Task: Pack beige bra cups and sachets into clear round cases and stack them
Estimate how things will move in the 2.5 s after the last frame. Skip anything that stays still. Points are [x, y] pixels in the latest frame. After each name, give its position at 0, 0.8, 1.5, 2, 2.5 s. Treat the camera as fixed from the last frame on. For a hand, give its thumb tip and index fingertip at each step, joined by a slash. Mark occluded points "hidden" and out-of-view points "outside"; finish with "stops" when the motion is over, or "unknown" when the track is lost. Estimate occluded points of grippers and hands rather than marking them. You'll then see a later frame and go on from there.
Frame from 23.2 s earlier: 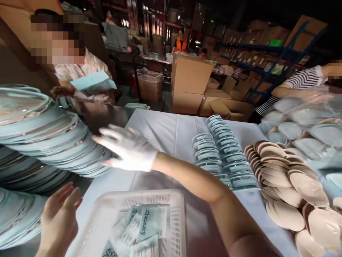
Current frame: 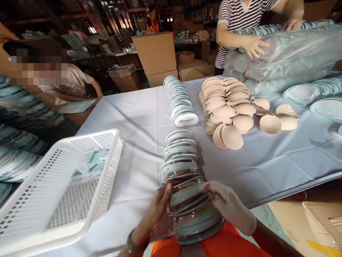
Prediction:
stack of clear round cases with teal inserts: [192, 209] [196, 213] [199, 212] [187, 214] [187, 191]
left hand: [169, 188]/[179, 186] [193, 242]/[188, 201] [203, 227]/[202, 205] [197, 229]/[181, 195] [190, 214]/[184, 198]
right hand: [200, 196]/[190, 190] [216, 208]/[214, 205] [219, 213]/[214, 199] [192, 227]/[190, 203] [170, 222]/[165, 213]

